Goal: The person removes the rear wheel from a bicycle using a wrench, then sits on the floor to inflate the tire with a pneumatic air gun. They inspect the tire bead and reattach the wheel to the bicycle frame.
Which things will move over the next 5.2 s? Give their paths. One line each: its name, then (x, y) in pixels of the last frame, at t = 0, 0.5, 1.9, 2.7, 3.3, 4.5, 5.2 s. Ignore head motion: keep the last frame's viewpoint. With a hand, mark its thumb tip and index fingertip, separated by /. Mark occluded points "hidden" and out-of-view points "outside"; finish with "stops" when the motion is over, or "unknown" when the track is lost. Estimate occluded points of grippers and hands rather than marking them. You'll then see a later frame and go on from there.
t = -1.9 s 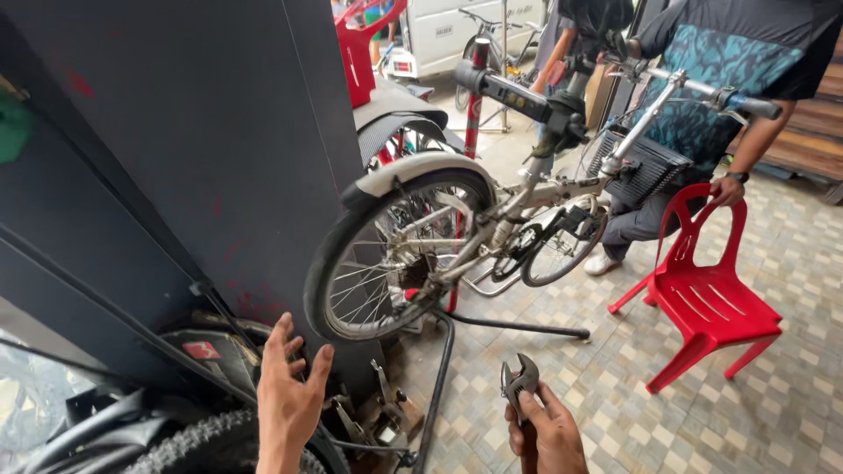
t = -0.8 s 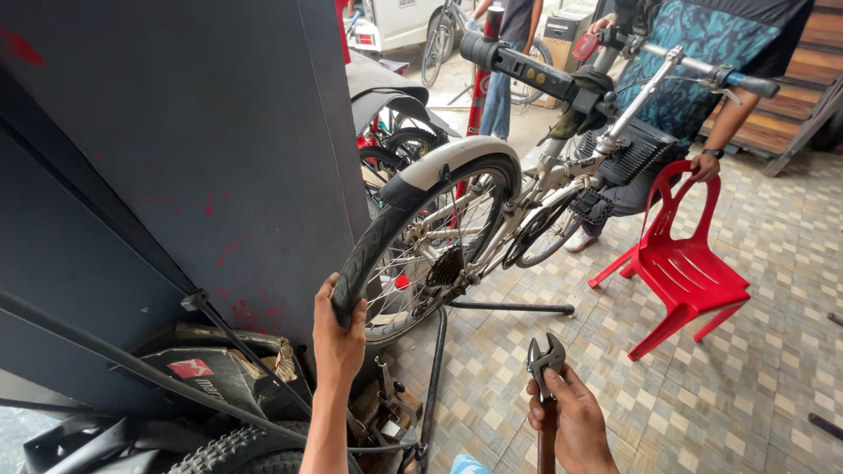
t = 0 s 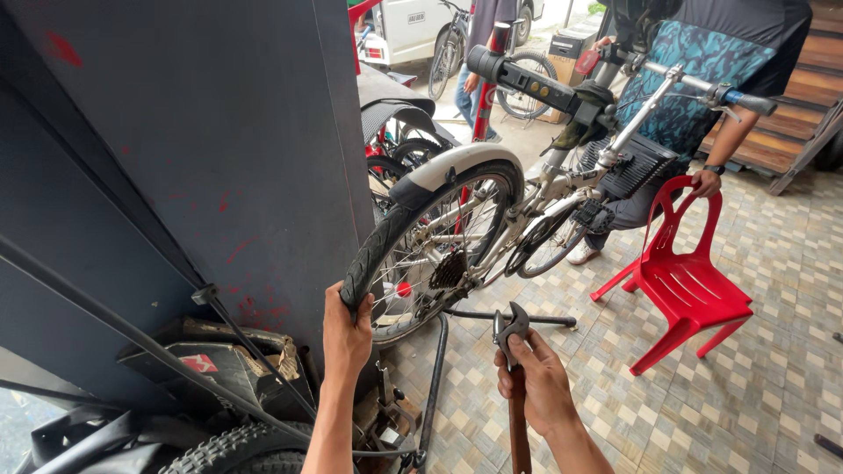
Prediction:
adjustable wrench with brown handle: (516, 382) (530, 385) (550, 387) (546, 404) (599, 419) (542, 399) (537, 394)
white folding bicycle: (526, 213) (527, 215) (535, 211) (535, 215) (532, 214) (532, 222) (554, 224)
left hand: (369, 293)/(350, 286) (373, 292)/(354, 286) (375, 303)/(354, 297) (384, 296)/(357, 282) (380, 276)/(354, 267) (399, 307)/(377, 299) (481, 361)/(453, 335)
right hand: (514, 337)/(507, 341) (532, 338)/(525, 340) (551, 348)/(542, 347) (549, 366)/(539, 363) (611, 378)/(600, 378) (543, 368)/(533, 367) (538, 368)/(528, 365)

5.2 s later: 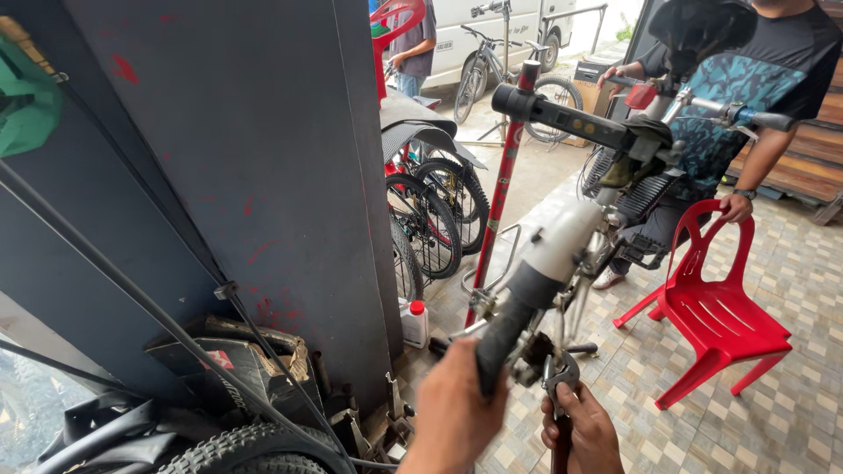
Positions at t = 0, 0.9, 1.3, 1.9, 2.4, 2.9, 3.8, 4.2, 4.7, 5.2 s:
adjustable wrench with brown handle: (562, 415) (596, 449) (586, 473) outside (565, 472) (559, 446) (558, 422) stops
white folding bicycle: (584, 240) (599, 239) (612, 243) (666, 274) (659, 252) stops
left hand: (505, 371)/(477, 343) (509, 422)/(481, 382) (509, 441)/(480, 401) (525, 456)/(480, 412) outside outside/(536, 470) outside/(520, 444) outside/(520, 440) stops
right hand: (564, 387)/(553, 384) (601, 425)/(587, 426) (602, 428)/(587, 440) (604, 426)/(561, 430) (595, 418)/(561, 413) (578, 405)/(563, 409) (581, 398)/(562, 395) (579, 396)/(567, 391) (582, 407)/(562, 393) (586, 397)/(565, 396)

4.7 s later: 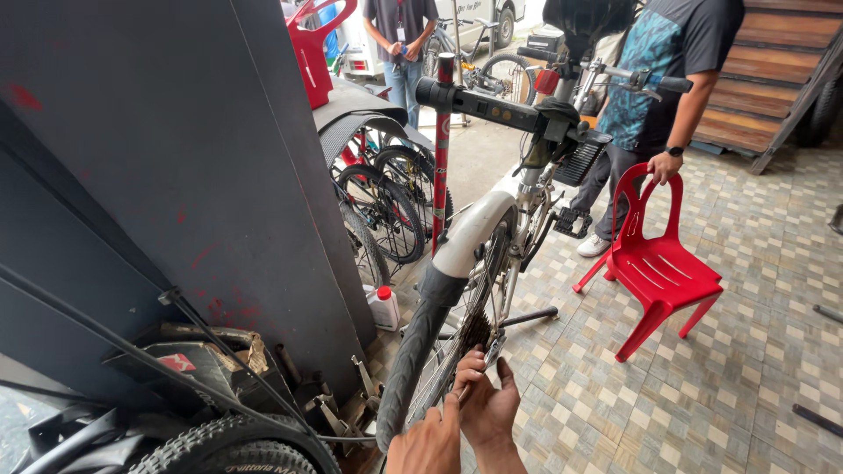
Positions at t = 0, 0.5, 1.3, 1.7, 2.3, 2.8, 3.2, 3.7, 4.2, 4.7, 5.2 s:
adjustable wrench with brown handle: (479, 373) (480, 371) (482, 373) (482, 377) (486, 369) (484, 371) (486, 374) (488, 387) (502, 407) (498, 411) (497, 436)
left hand: (445, 435)/(443, 391) (445, 433)/(443, 393) (448, 438)/(447, 392) (457, 429)/(454, 400) (457, 428)/(451, 394) (456, 425)/(450, 393) (460, 422)/(454, 394) (453, 434)/(453, 418) (446, 388)/(392, 328) (432, 357)/(406, 333) (436, 357)/(409, 336)
right hand: (500, 360)/(482, 350) (504, 351)/(483, 352) (498, 355)/(487, 349) (502, 351)/(487, 354) (511, 351)/(495, 354) (506, 355)/(492, 356) (517, 361)/(493, 353) (514, 357)/(493, 356) (513, 370)/(501, 385) (507, 374)/(493, 383) (509, 386)/(492, 379)

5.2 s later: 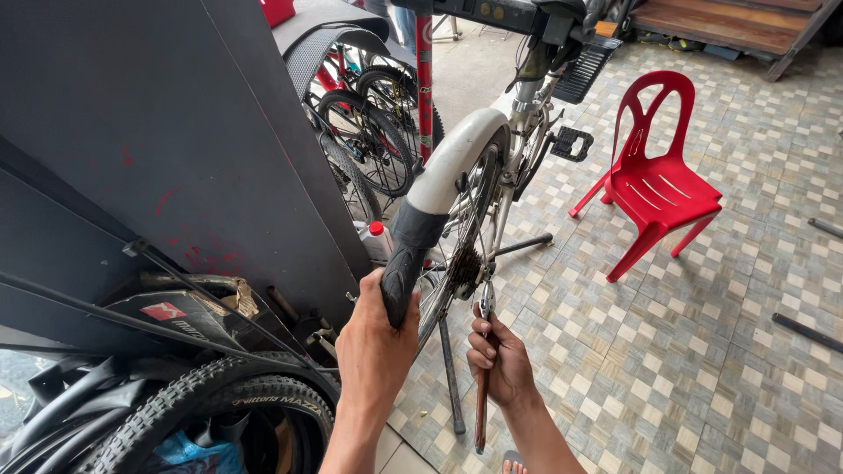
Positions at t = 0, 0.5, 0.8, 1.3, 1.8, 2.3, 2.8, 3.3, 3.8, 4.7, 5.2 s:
adjustable wrench with brown handle: (483, 362) (481, 329) (472, 323) (475, 319) (489, 326) (493, 338) (488, 345) (484, 351) (478, 357) (501, 351) (495, 359)
white folding bicycle: (514, 142) (512, 133) (513, 134) (517, 126) (519, 133) (525, 145) (520, 147) (519, 155) (528, 155) stops
left hand: (414, 293)/(384, 273) (412, 290)/(384, 270) (412, 292)/(382, 271) (413, 297)/(384, 273) (420, 299)/(400, 283) (427, 301)/(415, 285) (434, 295)/(419, 281) (443, 290)/(428, 272) (427, 297)/(411, 288) (418, 310)/(401, 296) (419, 315)/(400, 305)
right hand: (496, 315)/(478, 309) (487, 294)/(479, 286) (485, 285)/(482, 290) (493, 280)/(483, 286) (497, 307)/(490, 311) (504, 317)/(495, 330) (487, 336)/(490, 346) (481, 348)/(483, 350) (461, 350)/(473, 364) (502, 304)/(490, 323) (504, 311)/(485, 329)

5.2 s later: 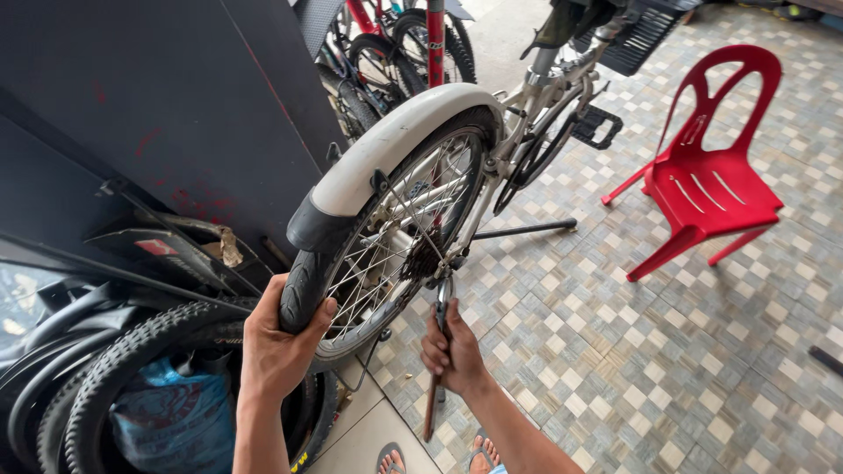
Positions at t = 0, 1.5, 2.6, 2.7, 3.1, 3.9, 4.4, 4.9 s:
adjustable wrench with brown handle: (439, 353) (481, 315) (630, 234) (645, 194) (571, 63) (535, 58) (512, 56) (523, 54)
white folding bicycle: (514, 132) (521, 126) (532, 127) (532, 127) (576, 68) stops
left hand: (334, 301)/(320, 286) (335, 309)/(317, 302) (508, 295)/(496, 279) (551, 248)/(540, 233) (623, 119)/(594, 73) (586, 122)/(524, 59) (585, 111)/(520, 83) (588, 97)/(534, 91)
right hand: (459, 304)/(436, 320) (462, 299)/(459, 304) (603, 231)/(613, 239) (618, 195)/(624, 202) (559, 75)/(551, 73) (527, 44)/(516, 48) (531, 79)/(516, 83) (533, 74)/(520, 73)

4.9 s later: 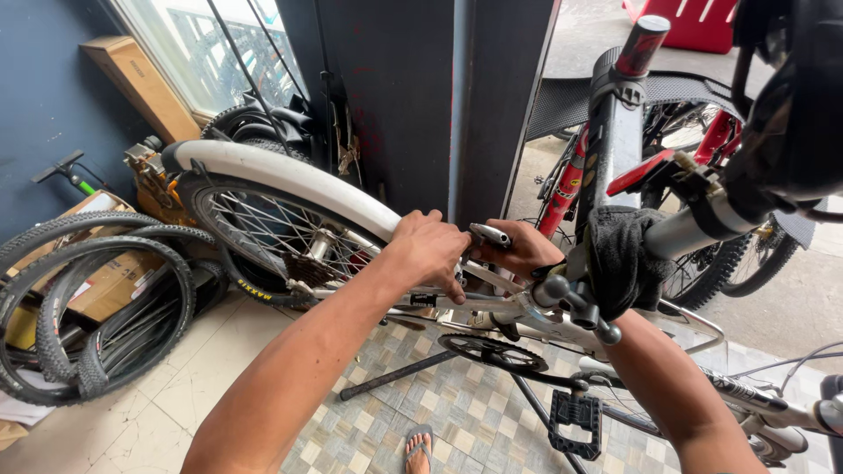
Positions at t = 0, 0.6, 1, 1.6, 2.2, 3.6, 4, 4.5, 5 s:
adjustable wrench with brown handle: (493, 238) (503, 248) (514, 246) (596, 381) (204, 349) (185, 133) (234, 139) (331, 179) (351, 210)
white folding bicycle: (516, 312) (516, 312) (519, 315) (460, 307) (434, 215) stops
left hand: (459, 310)/(445, 258) (455, 312)/(455, 257) (457, 237)/(453, 238) (420, 317)/(414, 272) (177, 378)/(204, 360) (175, 137)/(187, 139) (223, 145)/(235, 144) (323, 183)/(336, 178) (347, 214)/(361, 206)
right hand: (476, 256)/(478, 248) (483, 259)/(494, 258) (498, 263)/(501, 264) (570, 379)/(578, 396) (191, 382)/(227, 331) (192, 143)/(203, 133) (188, 167)/(200, 159) (190, 160)/(202, 168) (207, 163)/(208, 184)

